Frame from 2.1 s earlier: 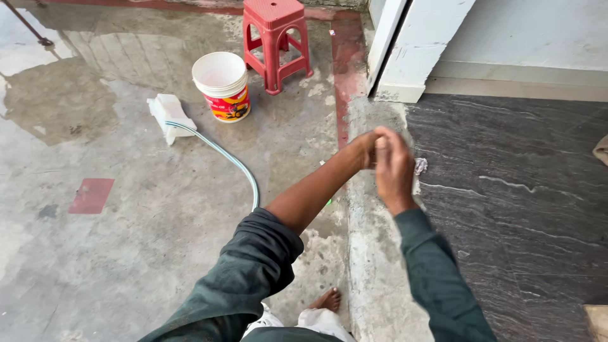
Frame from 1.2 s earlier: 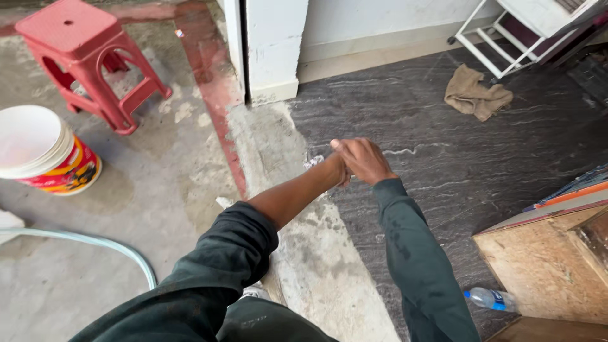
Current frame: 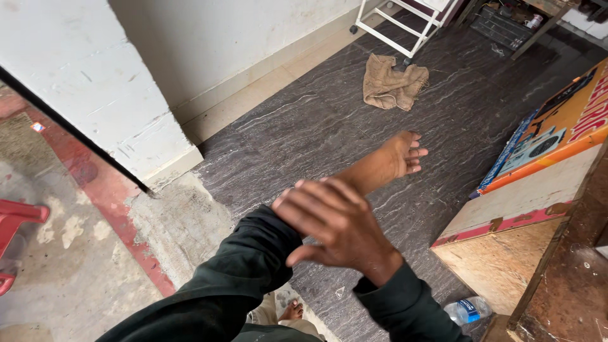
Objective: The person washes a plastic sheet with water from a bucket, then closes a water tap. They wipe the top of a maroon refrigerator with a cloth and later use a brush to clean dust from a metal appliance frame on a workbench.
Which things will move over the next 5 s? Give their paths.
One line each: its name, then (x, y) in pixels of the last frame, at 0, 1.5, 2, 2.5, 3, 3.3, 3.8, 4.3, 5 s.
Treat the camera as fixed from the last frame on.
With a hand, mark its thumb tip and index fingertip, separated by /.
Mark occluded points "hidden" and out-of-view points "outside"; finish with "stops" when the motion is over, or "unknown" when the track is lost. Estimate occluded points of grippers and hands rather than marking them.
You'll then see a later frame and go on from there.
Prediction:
left hand: (415, 138)/(419, 143) (523, 54)/(527, 60) (578, 101)/(583, 114) outside outside outside outside outside outside
right hand: (310, 234)/(310, 185) (541, 67)/(521, 47) (595, 71)/(589, 73) outside outside outside outside outside outside

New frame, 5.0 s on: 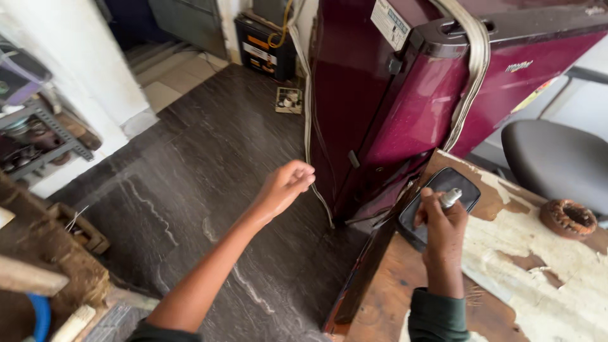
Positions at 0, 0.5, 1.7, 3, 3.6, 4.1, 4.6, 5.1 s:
small silver glue tube: (449, 198) (454, 163) (514, 23) (486, 59) (492, 53) (480, 70) (535, 57) (542, 308)
long off-white rubber door gasket: (473, 43) (473, 43) (473, 43) (393, 4) (392, 3) (400, 19) (399, 16) (414, 51)
left hand: (313, 177)/(311, 174) (384, 123)/(382, 111) (453, 67)/(461, 51) (439, 55)/(426, 57) (439, 56)/(426, 58) (463, 55)/(465, 51) (469, 48)/(452, 54) (442, 24)/(431, 31)
right hand: (427, 190)/(426, 204) (443, 167)/(435, 173) (514, 44)/(532, 29) (501, 55)/(509, 63) (505, 73)/(503, 62) (494, 65)/(507, 85) (557, 82)/(568, 66) (534, 318)/(541, 316)

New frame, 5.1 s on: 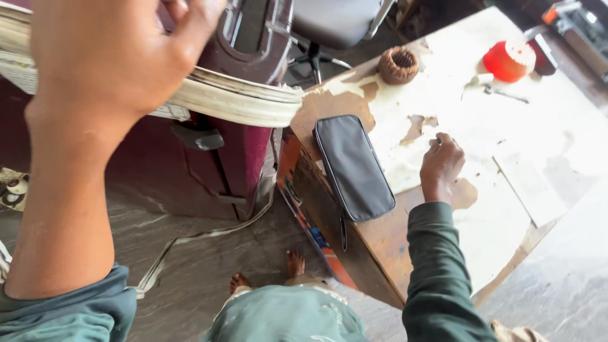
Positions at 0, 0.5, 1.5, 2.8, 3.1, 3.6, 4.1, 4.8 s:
small silver glue tube: (437, 142) (417, 167) (411, 167) hidden hidden hidden hidden hidden
long off-white rubber door gasket: (214, 98) (210, 100) (62, 45) outside (179, 10) outside outside outside
left hand: (188, 7)/(178, 28) (195, 16)/(167, 37) (232, 100)/(207, 76) (128, 27)/outside (200, 142)/(170, 136) outside outside outside
right hand: (432, 146)/(432, 140) (426, 163)/(425, 157) (413, 175)/(419, 166) outside outside outside outside outside

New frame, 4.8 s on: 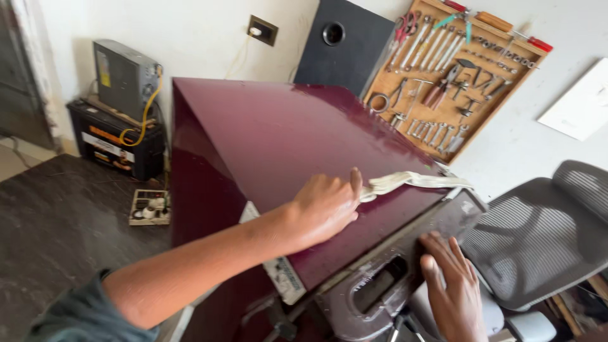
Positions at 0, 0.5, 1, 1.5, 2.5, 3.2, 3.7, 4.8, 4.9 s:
long off-white rubber door gasket: (375, 187) (306, 194) (298, 211) (248, 314) (248, 314) (248, 314) hidden hidden hidden
left hand: (355, 219)/(350, 172) (295, 208)/(296, 190) (301, 275)/(326, 243) (312, 315)/(328, 274) outside outside outside outside outside
right hand: (427, 254)/(424, 233) (387, 291)/(387, 260) (356, 328)/(375, 293) outside outside outside outside outside outside

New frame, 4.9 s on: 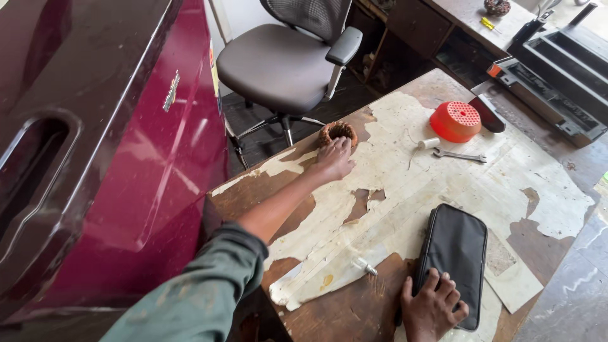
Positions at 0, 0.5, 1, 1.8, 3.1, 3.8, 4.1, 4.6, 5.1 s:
copper-wound motor stator ring: (337, 138) (339, 178) (355, 213) (366, 211) (374, 231) (372, 229) (374, 230) stops
left hand: (357, 160)/(348, 135) (356, 201)/(345, 192) (364, 196)/(363, 209) (381, 199)/(367, 210) (386, 257)/(374, 238) (384, 251)/(376, 233) (376, 254)/(378, 242) (374, 263)/(376, 249) (355, 300)/(340, 259)
right hand: (410, 283)/(436, 273) (414, 283)/(442, 269) (413, 281)/(441, 266) (411, 281)/(438, 264) (409, 278)/(439, 258) (385, 250)/(394, 234) (378, 258)/(388, 241) (372, 267)/(375, 246) (381, 311)/(396, 288)

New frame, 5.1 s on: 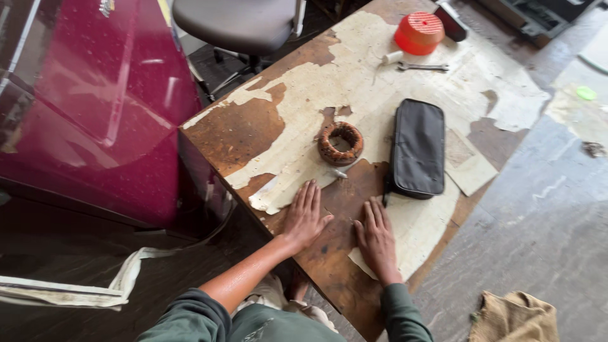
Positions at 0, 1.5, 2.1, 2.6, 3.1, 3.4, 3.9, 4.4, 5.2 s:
left hand: (335, 213)/(318, 181) (392, 237)/(386, 226) (474, 268)/(469, 258) outside outside outside outside outside outside
right hand: (358, 218)/(370, 198) (408, 242)/(405, 227) (486, 268)/(480, 254) outside outside outside outside outside outside

